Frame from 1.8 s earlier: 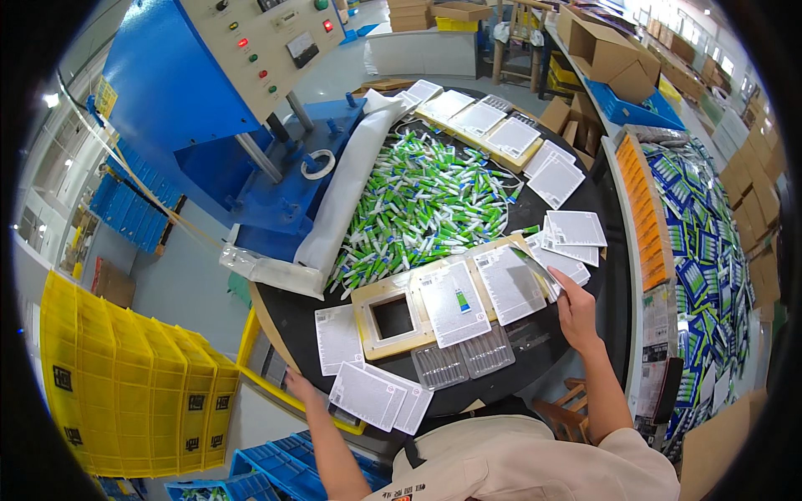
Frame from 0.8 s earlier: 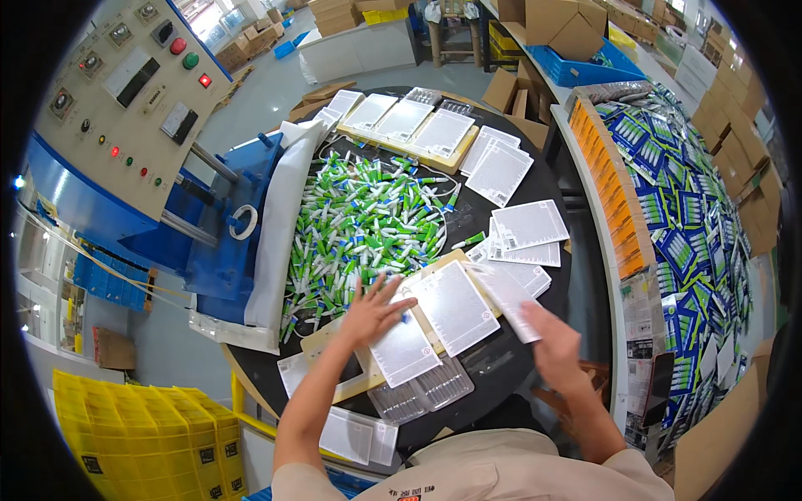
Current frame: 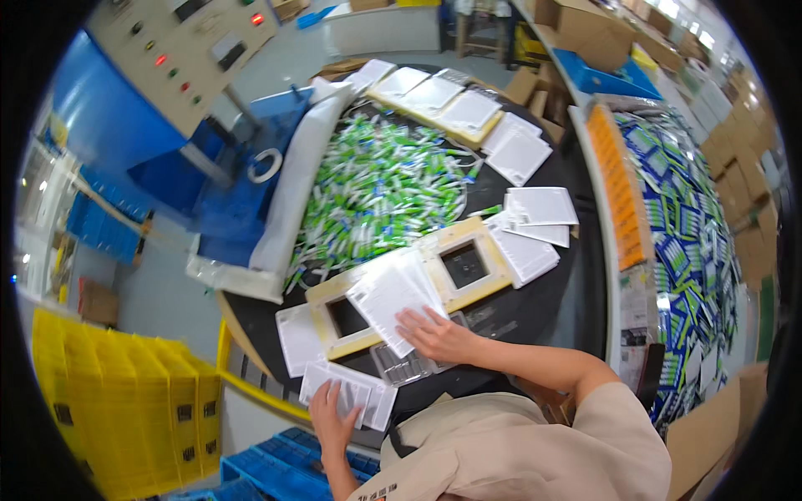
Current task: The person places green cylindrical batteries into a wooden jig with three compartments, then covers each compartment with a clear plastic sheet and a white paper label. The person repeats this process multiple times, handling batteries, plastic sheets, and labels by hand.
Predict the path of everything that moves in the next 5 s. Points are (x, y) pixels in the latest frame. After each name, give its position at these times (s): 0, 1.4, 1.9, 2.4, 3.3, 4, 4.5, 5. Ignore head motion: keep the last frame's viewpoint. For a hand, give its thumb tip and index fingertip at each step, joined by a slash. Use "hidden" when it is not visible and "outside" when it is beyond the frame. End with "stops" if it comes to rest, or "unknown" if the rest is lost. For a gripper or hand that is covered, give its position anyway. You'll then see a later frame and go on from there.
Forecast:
clear plastic blister tray: (399, 364) (396, 356) (396, 359) (340, 315) stops
clear plastic blister tray: hidden (436, 339) (441, 339) (439, 343) (441, 345) (402, 291) stops
clear plastic blister tray: hidden hidden hidden hidden hidden hidden (423, 336) (487, 322)
left hand: (353, 408)/(335, 385) (403, 389)/(398, 374) (400, 381)/(399, 380) (346, 333)/(347, 326) (445, 370)/(429, 364) (429, 364)/(426, 352) (433, 358)/(404, 332) (434, 365)/(405, 338)
right hand: (419, 341)/(400, 324) (452, 372)/(447, 358) (460, 358)/(456, 354) (457, 358)/(457, 352) (469, 336)/(465, 337) (406, 320)/(407, 306) (440, 356)/(439, 350) (485, 298)/(481, 302)

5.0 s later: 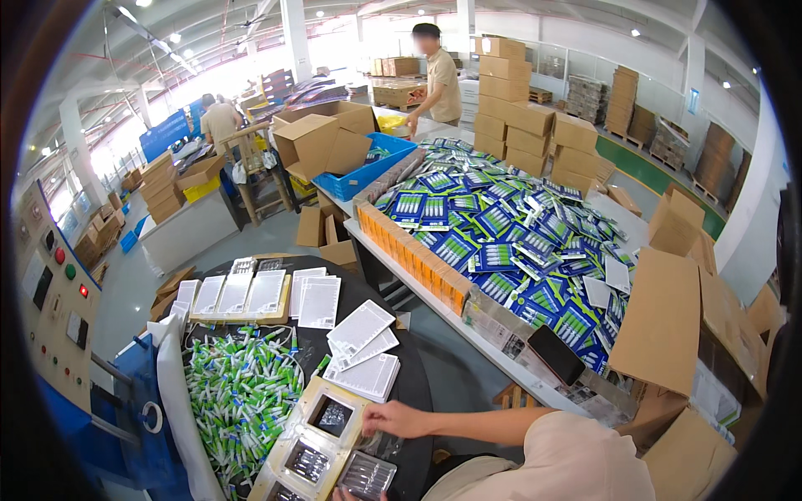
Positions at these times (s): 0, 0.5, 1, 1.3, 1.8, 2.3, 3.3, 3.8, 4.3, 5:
clear plastic blister tray: (380, 438) (334, 415) stops
green and white tube: hidden hidden hidden hidden hidden (238, 500) outside stops
green and white tube: hidden hidden hidden hidden hidden hidden (232, 496) outside (280, 499) (279, 500)
green and white tube: hidden hidden hidden hidden hidden hidden (260, 429) (291, 480) (291, 492) (286, 495)
left hand: (381, 491)/(341, 488) outside outside outside outside outside outside/(233, 497) outside outside/(296, 500) outside/(308, 497)
right hand: (362, 425)/(364, 429) (370, 412)/(359, 412) (343, 420)/(332, 416) (317, 476)/(303, 479) (286, 496)/(274, 499) (246, 496)/(242, 495) (269, 436)/(257, 434) (298, 477)/(289, 476) (303, 494)/(295, 492) (275, 450)/(271, 448)

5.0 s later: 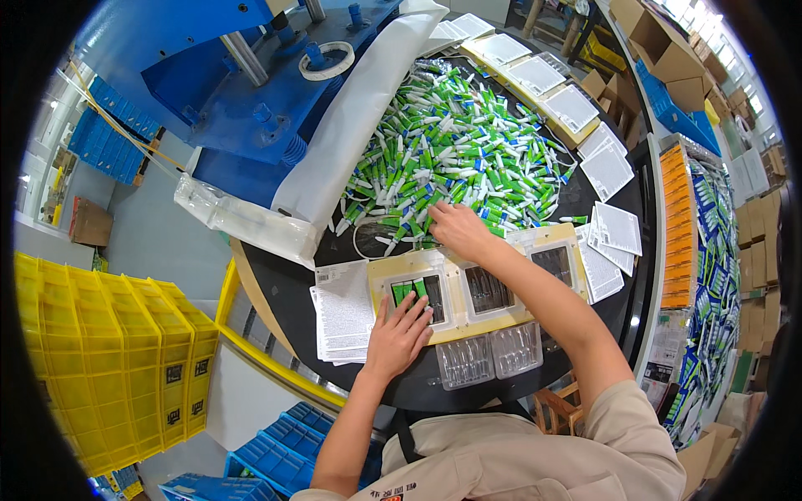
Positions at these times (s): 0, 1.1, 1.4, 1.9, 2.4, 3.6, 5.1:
green and white tube: (432, 213) (431, 289) (428, 297) stops
green and white tube: hidden hidden (397, 222) (440, 292) (433, 297) stops
green and white tube: hidden hidden hidden hidden hidden (499, 229) (479, 281)
left hand: (430, 330)/(431, 311) (430, 332)/(427, 307) (438, 335)/(435, 309) (441, 333)/(433, 306) (424, 334)/(423, 308) (421, 296)/(412, 272) (476, 315)/(488, 296)
right hand: (445, 235)/(441, 230) (431, 268)/(436, 260) (414, 240)/(413, 236) (449, 305)/(450, 297) (430, 323)/(431, 306) (492, 238)/(494, 229) (512, 300)/(514, 285)

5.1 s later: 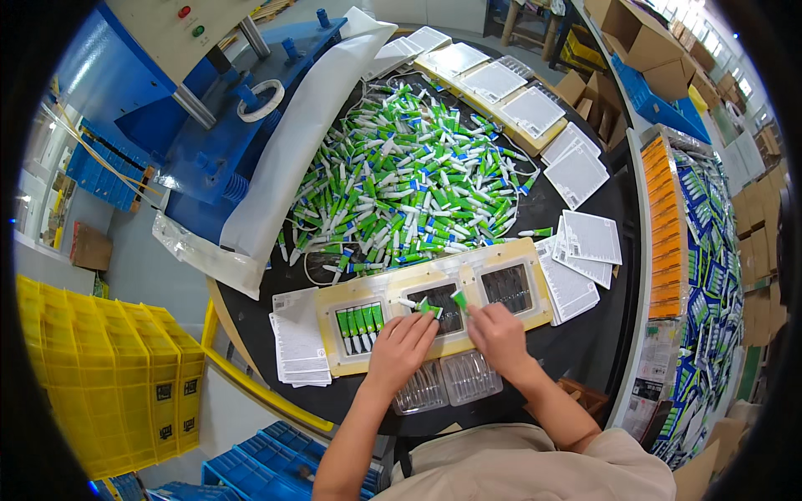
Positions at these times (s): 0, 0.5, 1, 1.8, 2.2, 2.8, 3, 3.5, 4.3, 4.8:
green and white tube: (422, 307) (404, 336) (416, 306) stops
green and white tube: (461, 302) (425, 304) stops
green and white tube: hidden hidden hidden hidden (454, 239) (463, 299) (454, 299) (465, 300) (450, 298) (451, 306)
left hand: (424, 340)/(434, 322) (409, 364)/(414, 347) (414, 343)/(421, 325) (436, 340)/(430, 314) (451, 344)/(448, 309) (441, 350)/(431, 314) (442, 350)/(434, 313) unknown
right hand: (467, 323)/(467, 308) (424, 313)/(424, 300) (442, 333)/(429, 319) (454, 310)/(456, 300) (452, 249)/(456, 239) (471, 319)/(468, 307) (460, 317)/(457, 304) (467, 310)/(470, 299) (453, 298)/(455, 285) (461, 239)/(464, 234)

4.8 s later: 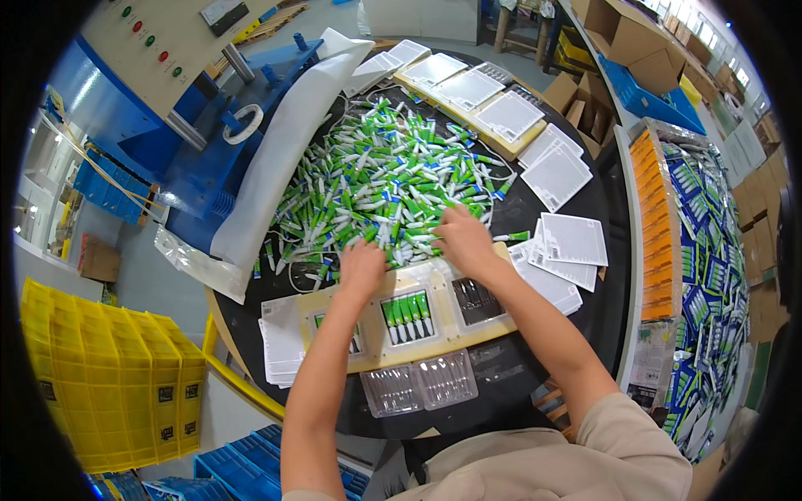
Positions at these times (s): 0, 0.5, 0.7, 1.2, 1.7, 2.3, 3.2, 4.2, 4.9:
green and white tube: (446, 219) (461, 295) stops
green and white tube: (363, 243) (369, 236) (390, 279) (465, 304) (467, 289) (466, 287) (472, 300) stops
green and white tube: hidden hidden (461, 237) (497, 283) (486, 286) (476, 287) (480, 298) stops
green and white tube: hidden hidden hidden hidden hidden hidden (446, 215) (497, 293) (497, 293)
left hand: (390, 266)/(379, 266) (382, 269)/(368, 268) (392, 286)/(388, 291) (467, 312)/(470, 295) (470, 322)/(478, 305) (466, 326)/(475, 304) (442, 229)/(449, 220) (306, 373)/(296, 358) (306, 366)/(285, 334)
right hand: (437, 246)/(440, 241) (472, 300)/(455, 299) (464, 256)/(453, 247) (509, 290)/(508, 281) (491, 307)/(493, 300) (483, 308)/(485, 300) (495, 306)/(486, 292) (514, 288)/(519, 272) (594, 269)/(584, 244)

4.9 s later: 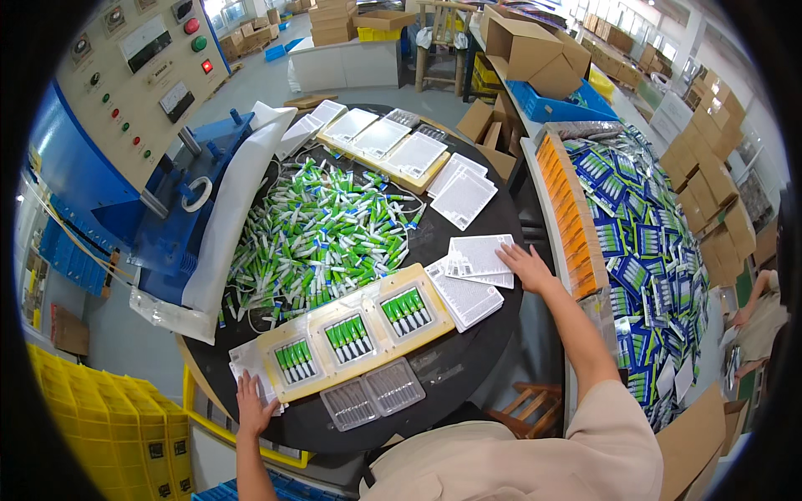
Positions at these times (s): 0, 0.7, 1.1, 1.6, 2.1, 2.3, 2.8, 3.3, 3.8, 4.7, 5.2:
sealed blister pack: (415, 154) (415, 154) (415, 154) (415, 154) (415, 154) (415, 154) (415, 154) (415, 154) (415, 154) (415, 154) (425, 297)
white backing card: (252, 371) (255, 373) (263, 370) (301, 364) (297, 367) (297, 367) (297, 367) (297, 367) (297, 367) (297, 367) hidden
white backing card: (481, 256) (343, 346) (350, 341) (359, 339) (352, 342) (352, 342) (352, 342) (352, 342) (352, 342) (352, 342) hidden
white backing card: (482, 276) (482, 276) (482, 276) (482, 276) (476, 262) (479, 265) (406, 311) (411, 313) stops
left hand: (277, 403)/(254, 377) (275, 404)/(264, 385) (290, 399)/(277, 378) (329, 396)/(324, 372) (368, 395)/(347, 365) (377, 380)/(366, 350) (382, 378)/(367, 347) (374, 384)/(355, 359) (333, 404)/(308, 385) (289, 467)/(300, 456) (310, 450)/(322, 432)
right hand: (518, 270)/(503, 250) (366, 376)/(348, 368) (358, 380)/(342, 369) (374, 380)/(356, 367) (503, 284)/(482, 263) (506, 286)/(487, 273) (423, 343)/(412, 329) (415, 351)/(406, 328) (423, 358)/(400, 320) (514, 315)/(506, 323) (448, 323)/(427, 307)

